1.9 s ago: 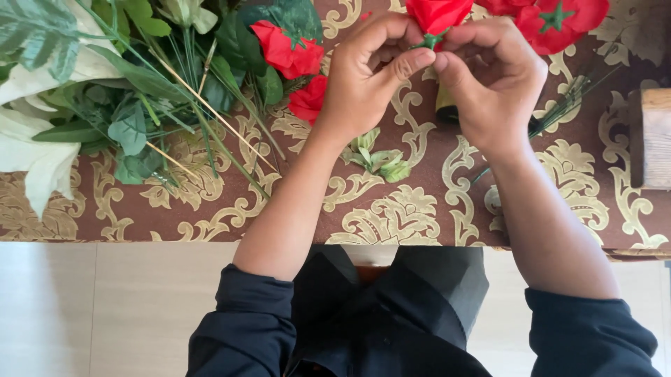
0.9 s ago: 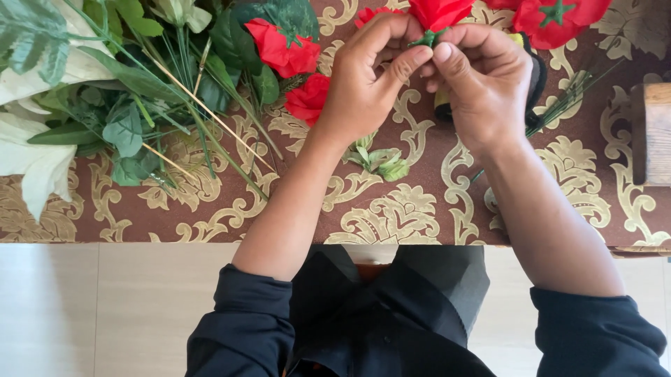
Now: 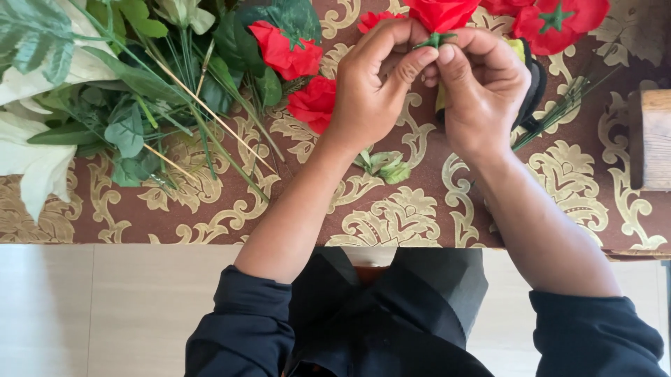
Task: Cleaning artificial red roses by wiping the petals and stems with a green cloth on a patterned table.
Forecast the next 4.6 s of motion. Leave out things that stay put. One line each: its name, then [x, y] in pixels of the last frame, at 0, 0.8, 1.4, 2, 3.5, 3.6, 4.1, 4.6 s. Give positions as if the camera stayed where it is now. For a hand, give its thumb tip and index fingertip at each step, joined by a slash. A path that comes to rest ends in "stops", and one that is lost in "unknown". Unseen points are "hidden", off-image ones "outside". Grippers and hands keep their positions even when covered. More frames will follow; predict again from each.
red artificial rose head: [441, 15] [451, 18] [449, 23] [466, 32] [458, 30] [458, 30] [477, 25] [481, 24]
left hand: [433, 51]/[426, 52] [432, 54]/[430, 45] [431, 59]/[433, 48] [427, 59]/[433, 48] [429, 61]/[428, 52] [430, 59]/[429, 52] [446, 67]/[449, 59] [439, 62]/[453, 53]
right hand: [444, 51]/[449, 41] [451, 52]/[449, 49] [467, 51]/[474, 54] [456, 62]/outside [448, 47]/[473, 21] [449, 45]/[474, 20] [468, 48]/[488, 18] [475, 52]/[501, 14]

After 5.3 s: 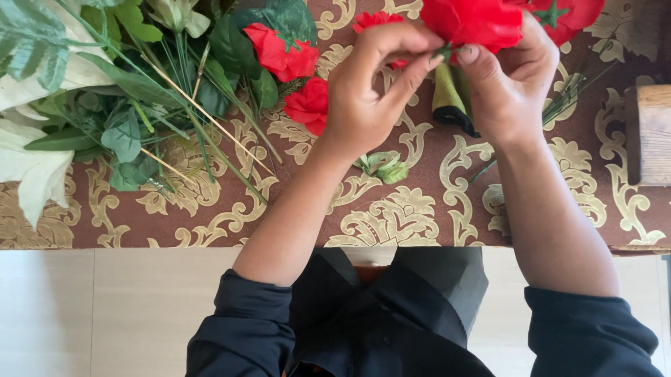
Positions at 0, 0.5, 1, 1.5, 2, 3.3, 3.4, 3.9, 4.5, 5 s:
red artificial rose head: [470, 23] [462, 27] [458, 30] [457, 33] [453, 36] [444, 42] stops
left hand: [429, 62]/[428, 50] [426, 52]/[437, 35] [430, 58]/[440, 45] [431, 58]/[431, 48] [432, 57]/[433, 48] [417, 54]/[424, 44] [417, 54]/[424, 45] [425, 61]/[421, 30] [419, 66]/[417, 45] [424, 67]/[418, 55]
right hand: [464, 49]/[470, 36] [458, 44]/[478, 25] [453, 47]/[486, 15] [457, 39]/[488, 27] [455, 42]/[477, 47] [444, 47]/[462, 58] [443, 48]/[462, 59] [447, 42]/[466, 53] [435, 50]/[462, 37] [436, 55]/[459, 51]

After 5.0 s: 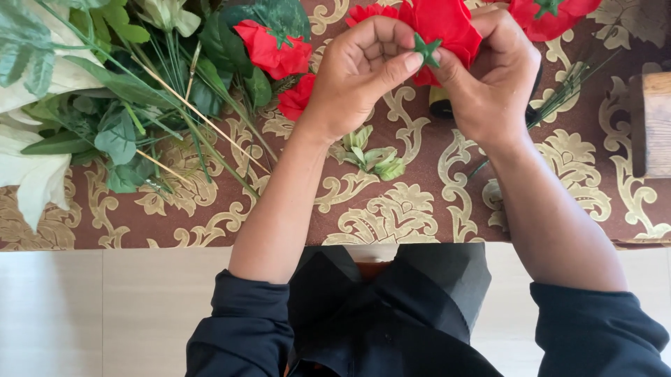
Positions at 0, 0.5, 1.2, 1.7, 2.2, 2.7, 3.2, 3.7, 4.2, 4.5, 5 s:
red artificial rose head: [440, 34] [440, 33] [440, 33] [433, 32] [430, 31] [409, 9] [430, 32] [416, 15] [401, 33] [405, 31] [413, 20]
left hand: [417, 61]/[411, 48] [414, 60]/[414, 41] [419, 50]/[410, 27] [415, 46]/[415, 41] [404, 44]/[410, 39] [390, 30]/[391, 19] [410, 49]/[415, 31] [393, 35]/[392, 28] [395, 50]/[397, 43] [397, 58]/[397, 37] [419, 46]/[413, 26]
right hand: [430, 48]/[454, 43] [434, 39]/[458, 40] [442, 34]/[464, 37] [437, 36]/[449, 35] [431, 40]/[441, 35] [478, 27]/[475, 1] [450, 37]/[454, 15] [475, 25]/outside [417, 52]/[413, 41] [422, 54]/[416, 42] [436, 35]/[440, 31]

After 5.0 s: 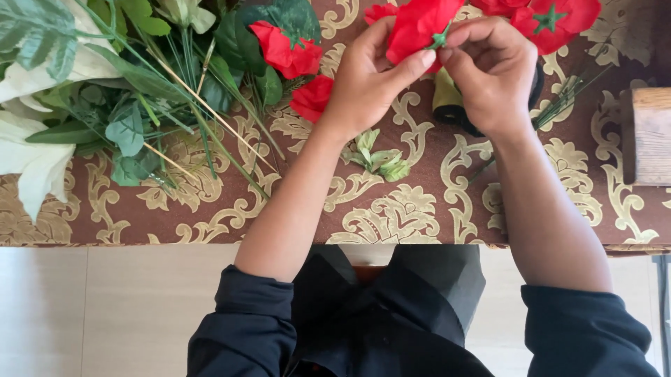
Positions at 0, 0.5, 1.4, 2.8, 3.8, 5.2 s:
red artificial rose head: [423, 29] [422, 32] [425, 36] [425, 32] [447, 46] [403, 86]
left hand: [429, 54]/[423, 35] [425, 51]/[419, 41] [424, 54]/[420, 58] [426, 54]/[423, 49] [413, 46]/[429, 15] [411, 51]/[417, 34]
right hand: [442, 45]/[447, 41] [438, 46]/[448, 44] [438, 52]/[449, 50] [441, 53]/[445, 51] [458, 49]/[465, 70] [434, 67]/[433, 76]

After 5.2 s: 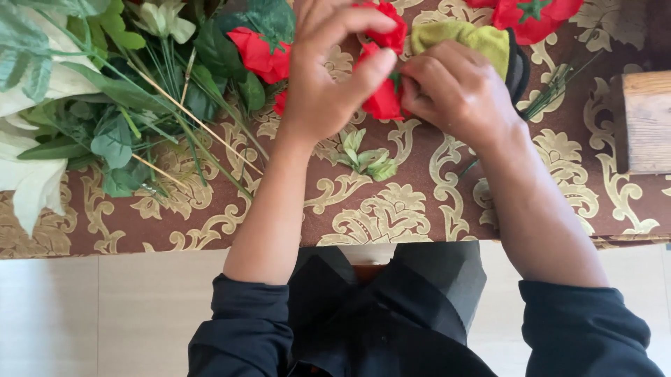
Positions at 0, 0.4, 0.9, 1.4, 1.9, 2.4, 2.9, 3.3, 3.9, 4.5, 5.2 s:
red artificial rose head: [384, 84] [381, 83] [403, 73] [415, 67] [414, 63] [415, 46] [420, 31] [417, 31] [431, 30] stops
left hand: [384, 49]/[390, 31] [399, 87]/[393, 80] [407, 64]/[412, 60] [404, 61]/[412, 40] [403, 58]/[409, 41] [407, 54]/[409, 44] [393, 40]/[398, 29] [389, 41]/[391, 34] [405, 52]/[405, 52] [409, 57]/[412, 56] [409, 53]/[407, 44]
right hand: [414, 63]/[413, 72] [407, 66]/[405, 71] [455, 44]/[445, 53] [500, 3]/[478, 51] [467, 20]/[466, 24] [418, 58]/[433, 7] [431, 34]/[461, 8] [427, 39]/[456, 13] [422, 49]/[448, 7] [431, 59]/[448, 65] [436, 49]/[449, 58]

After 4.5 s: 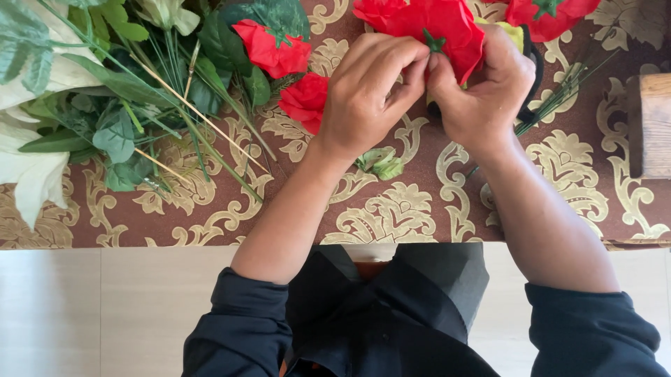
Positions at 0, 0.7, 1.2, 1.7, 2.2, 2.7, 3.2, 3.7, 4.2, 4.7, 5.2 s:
red artificial rose head: [440, 34] [442, 31] [426, 43] [428, 54] [428, 50] [428, 24] [413, 23] [389, 13] [382, 11] [383, 18] [378, 17]
green cloth with black trim: [484, 71] [484, 71] [484, 71] [484, 71] [484, 71] [484, 71] [484, 71] [484, 71] [514, 37] [461, 47] [464, 45]
left hand: [419, 55]/[423, 53] [419, 51]/[418, 41] [416, 58]/[414, 20] [421, 63]/[418, 36] [421, 53]/[417, 31] [415, 44]/[412, 39] [390, 29]/[390, 35] [361, 15]/[367, 16] [372, 30]/[375, 14] [381, 40]/[382, 17] [372, 31]/[367, 10]
right hand: [441, 56]/[458, 63] [446, 46]/[459, 56] [431, 53]/[440, 57] [440, 56]/[444, 63] [439, 48]/[446, 55] [430, 39]/[431, 27] [430, 47]/outside [454, 35]/outside [516, 10]/outside [469, 40]/outside [472, 40]/outside

